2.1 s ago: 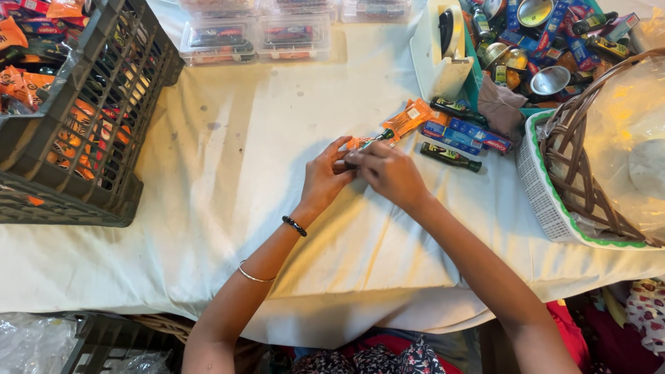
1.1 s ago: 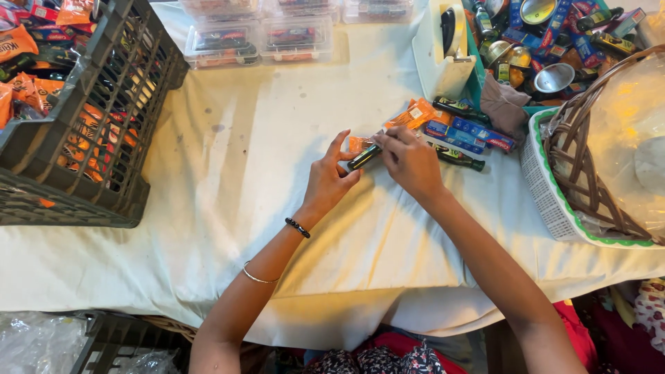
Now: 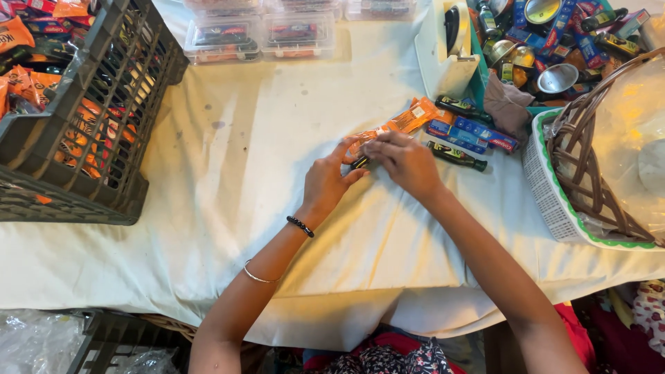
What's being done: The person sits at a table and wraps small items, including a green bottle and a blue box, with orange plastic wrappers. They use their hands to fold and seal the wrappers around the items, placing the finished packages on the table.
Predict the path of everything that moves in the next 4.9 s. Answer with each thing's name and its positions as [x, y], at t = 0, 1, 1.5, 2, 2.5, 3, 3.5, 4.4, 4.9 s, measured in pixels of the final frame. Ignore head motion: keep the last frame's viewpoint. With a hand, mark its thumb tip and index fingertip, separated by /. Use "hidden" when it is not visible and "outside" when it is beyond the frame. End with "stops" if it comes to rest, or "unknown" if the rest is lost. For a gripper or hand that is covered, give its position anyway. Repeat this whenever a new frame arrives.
right hand: [369, 156]/[363, 148] [387, 139]/[382, 131] [388, 142]/[382, 134] [379, 147]/[373, 139] [383, 146]/[374, 139] [377, 151]/[371, 142] [365, 167]/[359, 158] [365, 165]/[357, 156] [370, 164]/[355, 154]

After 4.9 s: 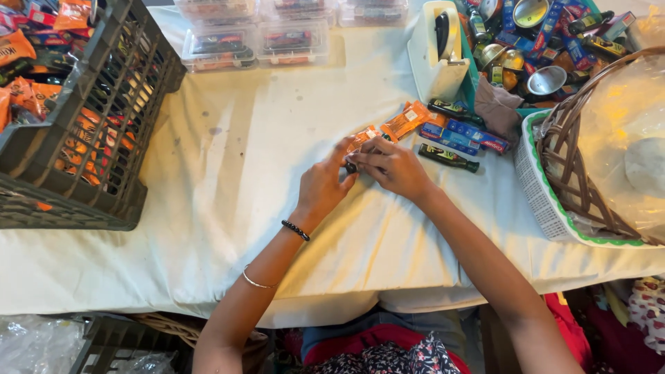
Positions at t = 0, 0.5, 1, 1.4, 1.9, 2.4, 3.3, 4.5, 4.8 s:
small dark green bottle: [362, 158] [360, 160] [365, 156] [364, 158] [348, 164] [345, 150] [212, 125] stops
orange sachet: [364, 136] [364, 136] [364, 136] [364, 136] [364, 136] [364, 136] [305, 108] [241, 115] [241, 115]
blue and red toothpaste box: [449, 139] [449, 139] [449, 139] [449, 139] [449, 139] [449, 139] [449, 139] [463, 126] [374, 111]
orange sachet: [407, 119] [407, 119] [407, 119] [407, 119] [407, 119] [407, 119] [407, 119] [413, 107] [414, 103]
small dark green bottle: [448, 158] [448, 158] [448, 158] [448, 158] [448, 158] [448, 158] [448, 158] [448, 158] [479, 165]
small white wipe: hidden [363, 144] [368, 139] [372, 134] hidden hidden [365, 156] hidden hidden
left hand: [356, 177]/[349, 135] [356, 174]/[345, 155] [354, 173]/[345, 157] [356, 175]/[344, 163] [352, 173]/[341, 160] [323, 157]/[317, 147] [300, 125]/[311, 102] [434, 128]/[438, 118] [365, 128]/[361, 110]
right hand: [365, 167]/[350, 157] [379, 154]/[362, 146] [368, 167]/[351, 157] [381, 146]/[374, 137] [361, 165]/[347, 154] [389, 152]/[377, 138] [376, 169]/[362, 164] [375, 170]/[375, 170] [409, 137]/[400, 129]

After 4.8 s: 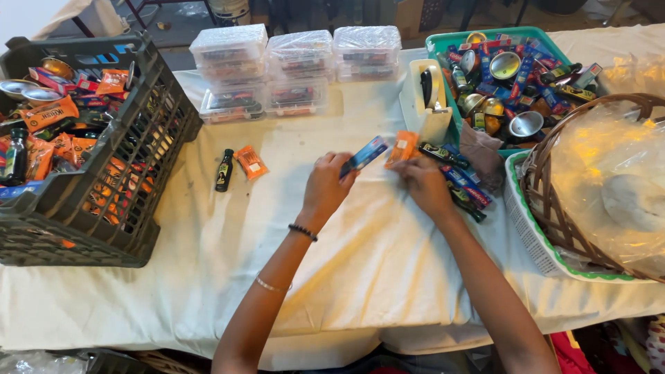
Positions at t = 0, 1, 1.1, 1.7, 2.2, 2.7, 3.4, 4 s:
blue and red toothpaste box: [364, 157] [356, 192] [355, 192] [360, 187] [352, 192] [364, 186] [360, 189] [359, 190]
orange sachet: [402, 149] [389, 150] stops
left hand: [357, 172]/[353, 157] [348, 206]/[337, 163] [350, 204]/[333, 160] [350, 205]/[325, 158] [349, 205]/[337, 163] [351, 207]/[335, 163] [353, 205]/[340, 165] [353, 206]/[341, 165]
right hand: [400, 178]/[391, 172] [377, 183]/[369, 170] [372, 186]/[367, 172] [393, 181]/[374, 168] [380, 198]/[357, 184] [363, 202]/[344, 193] [377, 183]/[368, 177] [374, 182]/[370, 177]

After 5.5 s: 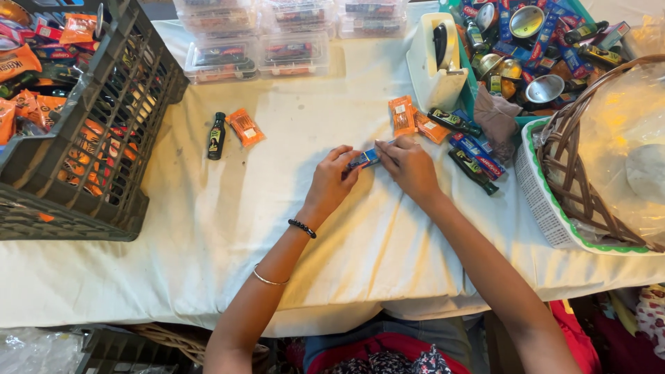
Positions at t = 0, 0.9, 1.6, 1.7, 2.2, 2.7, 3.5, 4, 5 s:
small white wipe: [377, 144] hidden hidden hidden hidden hidden [394, 141] [397, 137] [362, 150]
right hand: [379, 153]/[376, 142] [394, 137]/[393, 128] [393, 150]/[388, 140] [394, 148]/[392, 137] [396, 153]/[392, 143] [378, 159]/[372, 152] [394, 147]/[393, 141] [398, 149]/[394, 139] [368, 160]/[362, 147]

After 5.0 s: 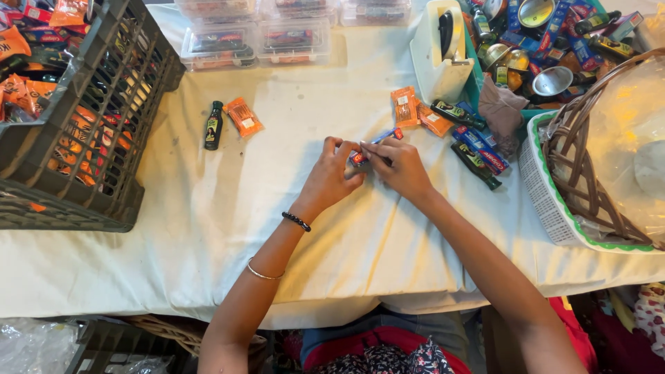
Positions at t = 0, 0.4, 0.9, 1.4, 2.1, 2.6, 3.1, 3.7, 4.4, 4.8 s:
small white wipe: [363, 144] [391, 131] hidden hidden hidden [363, 151] hidden hidden hidden [363, 146]
left hand: [362, 174]/[358, 147] [360, 168]/[356, 152] [359, 169]/[358, 153] [362, 168]/[357, 155] [363, 169]/[357, 155] [361, 171]/[358, 148] [357, 171]/[355, 144] [359, 172]/[356, 147] [362, 168]/[358, 151] [362, 157]/[358, 149]
right hand: [368, 154]/[362, 141] [392, 137]/[390, 128] [392, 143]/[389, 135] [369, 160]/[364, 149] [387, 151]/[382, 139] [370, 163]/[368, 158] [363, 168]/[357, 164] [364, 168]/[359, 162] [383, 153]/[381, 148] [371, 160]/[365, 147]

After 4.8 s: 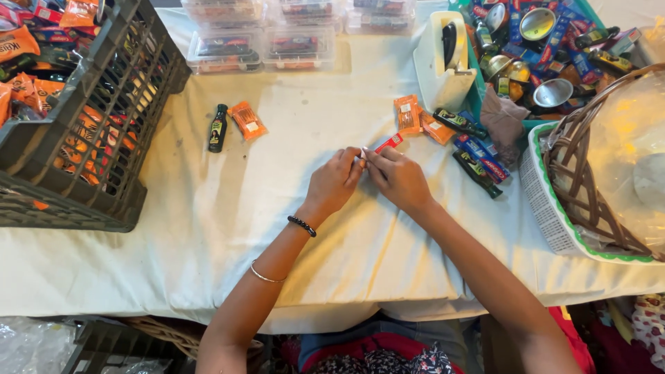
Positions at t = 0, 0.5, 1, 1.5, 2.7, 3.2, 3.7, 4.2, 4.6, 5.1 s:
blue and red toothpaste box: [382, 148] [377, 155] [374, 157] [377, 155] [380, 152] [379, 153] [371, 159] [375, 157] [378, 152] [380, 152]
small white wipe: [364, 152] [366, 151] [394, 137] hidden [356, 161] [359, 162] [386, 146] [394, 143] [357, 163] [361, 162]
left hand: [362, 163]/[359, 155] [363, 171]/[356, 165] [359, 174]/[355, 163] [359, 175]/[354, 162] stops
right hand: [371, 166]/[365, 153] [372, 163]/[366, 148] [394, 148]/[392, 138] [374, 166]/[370, 161] [362, 174]/[360, 165] [371, 175]/[364, 164] [392, 155]/[388, 145] [395, 149]/[395, 146] [368, 175]/[355, 169] [374, 171]/[358, 164]

